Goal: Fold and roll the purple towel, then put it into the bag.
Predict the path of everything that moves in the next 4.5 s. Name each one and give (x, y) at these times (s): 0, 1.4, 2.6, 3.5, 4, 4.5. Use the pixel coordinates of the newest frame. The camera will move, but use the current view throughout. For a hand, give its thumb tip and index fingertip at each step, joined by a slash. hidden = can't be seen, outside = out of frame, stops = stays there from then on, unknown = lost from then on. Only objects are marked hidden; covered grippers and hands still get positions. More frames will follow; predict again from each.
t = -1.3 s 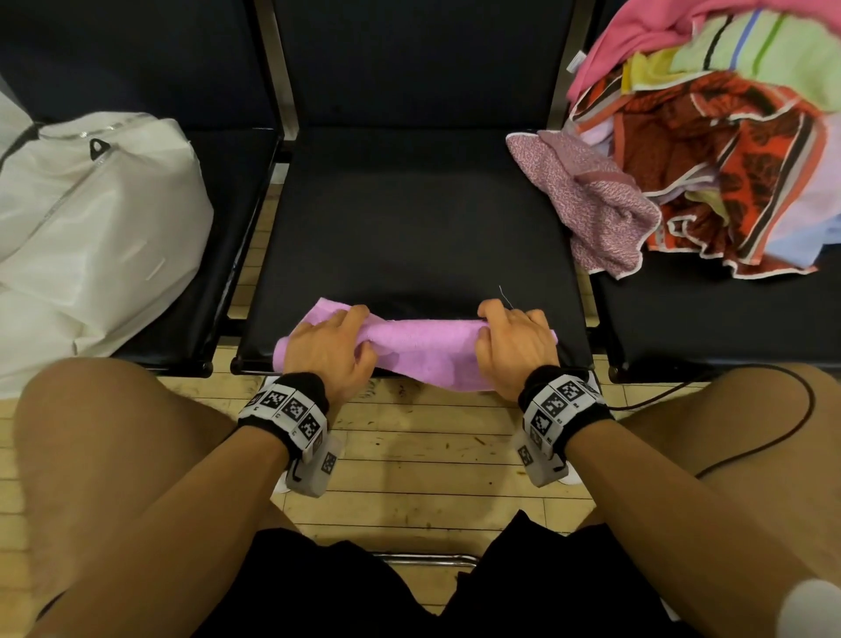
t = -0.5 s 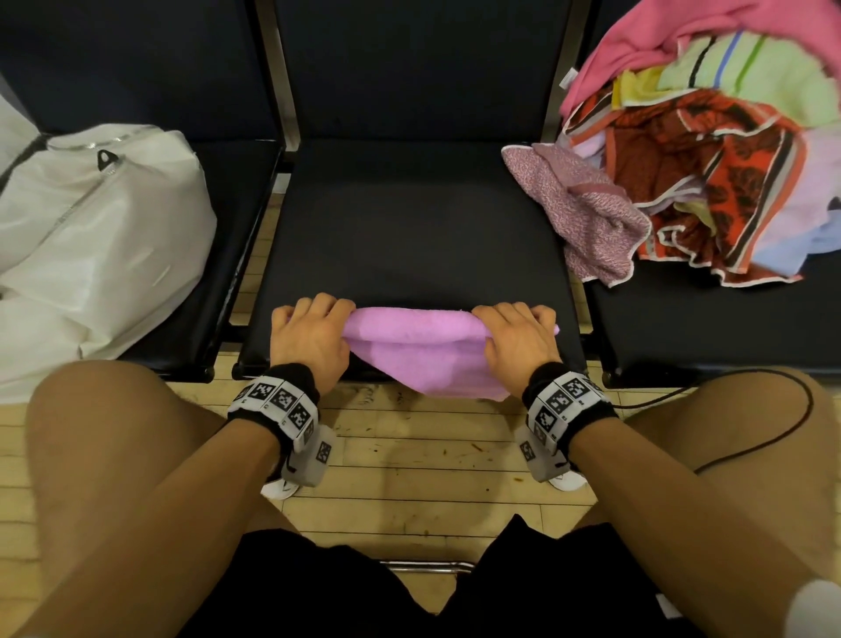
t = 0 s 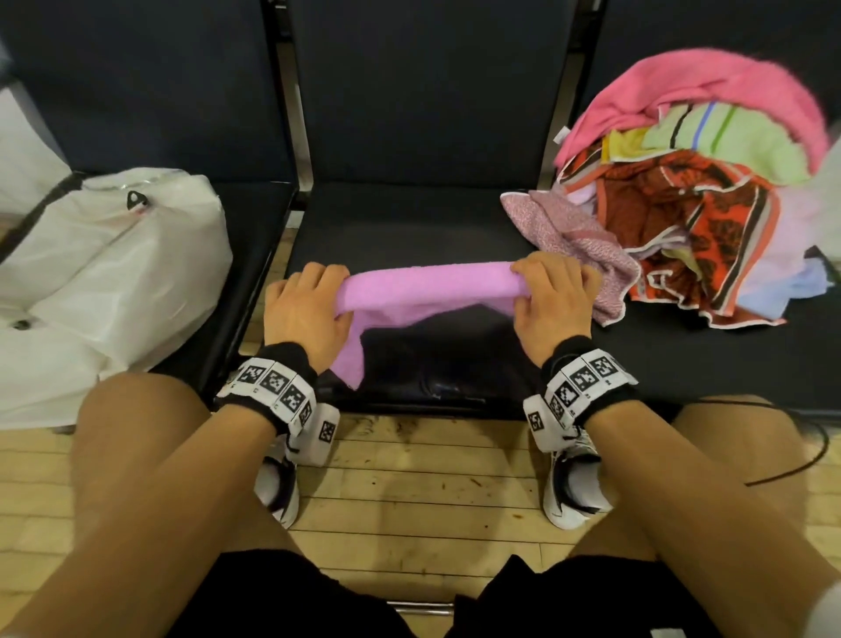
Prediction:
purple towel: (428, 287) (411, 366) (424, 359) (417, 370) (401, 369) (317, 270)
left hand: (346, 309)/(341, 278) (320, 383)/(342, 346) (390, 371)/(378, 354) (394, 382)/(378, 351) (339, 385)/(327, 375) (228, 302)/(221, 282)
right hand: (531, 300)/(519, 270) (484, 386)/(490, 381) (479, 386)/(477, 370) (458, 401)/(464, 365) (485, 389)/(461, 355) (434, 273)/(395, 235)

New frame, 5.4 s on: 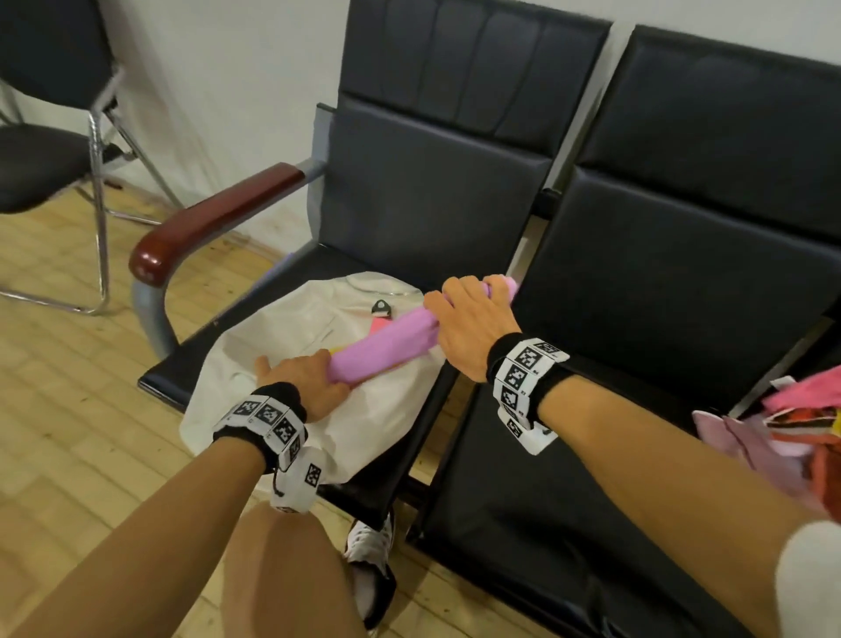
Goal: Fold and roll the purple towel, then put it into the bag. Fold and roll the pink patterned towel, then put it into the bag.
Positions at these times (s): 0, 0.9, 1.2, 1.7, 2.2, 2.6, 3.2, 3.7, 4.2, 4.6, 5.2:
purple towel: (392, 345) (351, 393) (338, 393) (291, 398) (308, 396) (324, 395) (306, 399) stops
pink patterned towel: (756, 451) (756, 451) (756, 451) (756, 451) (756, 451) (756, 451) (756, 451) (756, 451) (713, 492) (675, 468) (562, 398)
left hand: (348, 381)/(327, 374) (333, 404)/(311, 399) (269, 387)/(271, 372) (251, 410)/(237, 416) (220, 292)/(213, 326) (316, 339)/(294, 326) (643, 367)/(629, 319) (739, 448)/(733, 399) (727, 481)/(725, 432) (775, 488)/(799, 439) (628, 282)/(652, 286)
right hand: (450, 327)/(439, 311) (394, 398)/(402, 389) (372, 380)/(392, 388) (316, 417)/(289, 413) (343, 367)/(325, 361) (363, 408)/(344, 392) (675, 419)/(683, 359) (814, 538)/(820, 501) (807, 565)/(803, 556) (778, 484)/(781, 461) (727, 416)/(728, 421)

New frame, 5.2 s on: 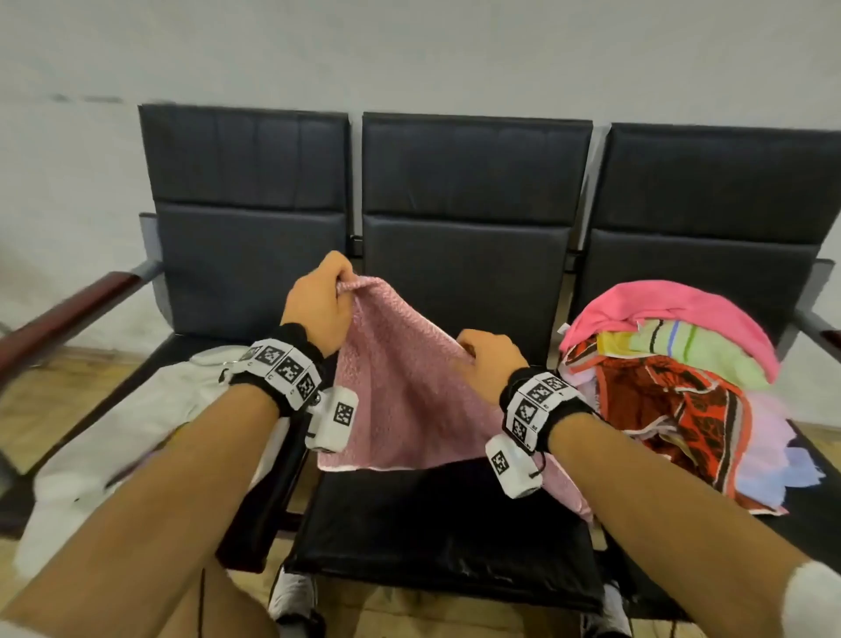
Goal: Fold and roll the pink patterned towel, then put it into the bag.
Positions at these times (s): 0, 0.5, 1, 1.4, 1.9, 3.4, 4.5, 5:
pink patterned towel: (410, 395) (423, 397) (416, 362) (364, 322) (420, 356) (443, 452) (440, 475) (439, 473)
left hand: (343, 289)/(351, 287) (384, 288)/(386, 254) (341, 302)/(350, 300) (246, 234)/(256, 233) (335, 253)/(332, 273) (361, 518)/(364, 523) (372, 535)/(374, 520) (386, 556)/(387, 537)
right hand: (456, 359)/(457, 362) (395, 299)/(376, 223) (413, 237)/(395, 242) (395, 200)/(388, 203) (538, 256)/(538, 275) (532, 528)/(527, 534) (524, 564)/(511, 553) (504, 568)/(497, 553)

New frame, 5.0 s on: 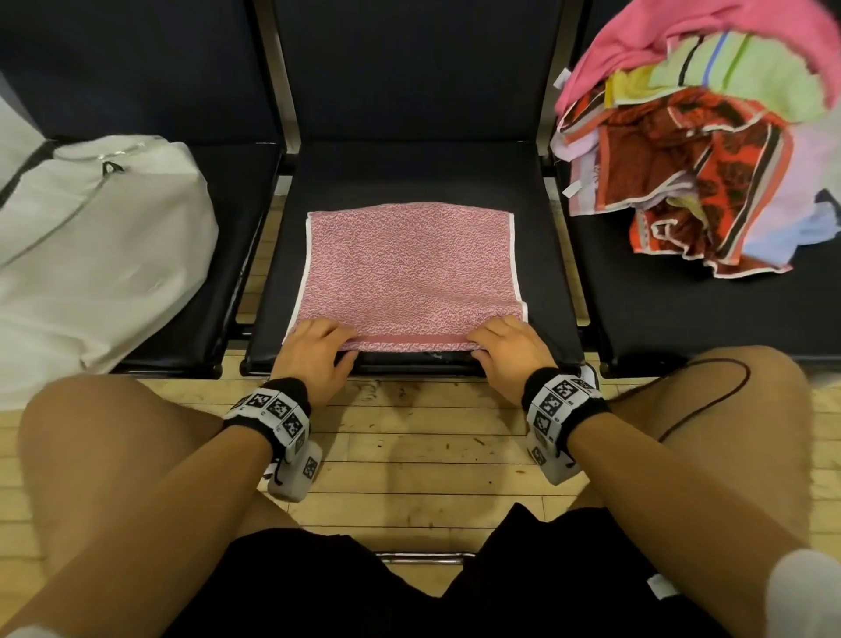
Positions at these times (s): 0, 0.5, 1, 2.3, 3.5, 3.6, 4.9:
pink patterned towel: (410, 276) (411, 285) (412, 282) (411, 286) (419, 304) (420, 308) (422, 320)
left hand: (351, 351)/(351, 334) (334, 339)/(340, 324) (348, 346)/(353, 339) (348, 345)/(352, 330) (356, 337)/(359, 327) stops

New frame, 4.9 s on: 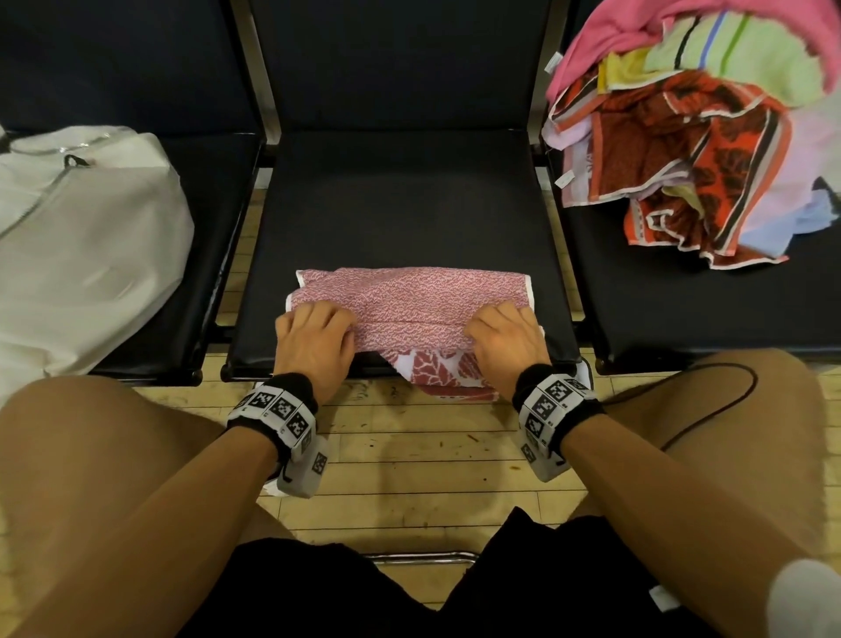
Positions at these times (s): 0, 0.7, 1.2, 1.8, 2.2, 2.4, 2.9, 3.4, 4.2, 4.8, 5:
pink patterned towel: (413, 318) (412, 325) (409, 332) (412, 331) (417, 311) (413, 272) (419, 21) (402, 230) (399, 275) stops
left hand: (347, 336)/(351, 329) (351, 339)/(354, 323) (349, 340)/(350, 326) (346, 339)/(359, 312) (343, 288)/(339, 258) (302, 207)/(317, 181) outside (305, 288)/(331, 272) (343, 370)/(359, 337) (354, 332)/(354, 316) (356, 336)/(364, 325)
right hand: (489, 347)/(472, 339) (472, 345)/(466, 335) (465, 335)/(467, 331) (492, 350)/(463, 323) (497, 275)/(481, 250) (504, 194)/(484, 170) outside (520, 276)/(485, 263) (486, 340)/(478, 336) (487, 354)/(469, 338) (462, 352)/(462, 335)

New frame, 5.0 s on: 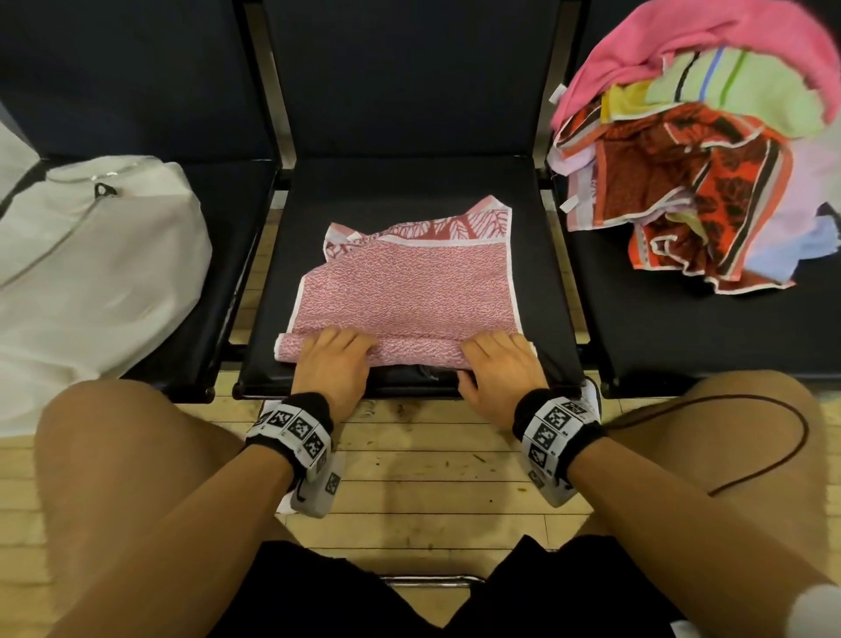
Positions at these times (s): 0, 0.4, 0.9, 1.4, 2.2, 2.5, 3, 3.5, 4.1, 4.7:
pink patterned towel: (411, 297) (410, 317) (411, 311) (414, 326) (417, 335) (418, 333) (420, 341) (421, 346) (421, 353) (421, 345)
left hand: (363, 357)/(370, 346) (374, 364)/(374, 356) (378, 371)/(377, 351) (371, 361)/(376, 345) (379, 359)/(385, 342) (379, 352)/(383, 347) (389, 362)/(384, 348) (388, 363)/(386, 352) (383, 366)/(380, 347) (394, 376)/(379, 347)
right hand: (466, 374)/(466, 356) (472, 357)/(466, 348) (467, 376)/(457, 348) (471, 362)/(465, 353) (467, 359)/(466, 355) (472, 373)/(457, 357) (473, 357)/(467, 354) (458, 374)/(463, 361) (473, 360)/(476, 349) (466, 372)/(467, 342)

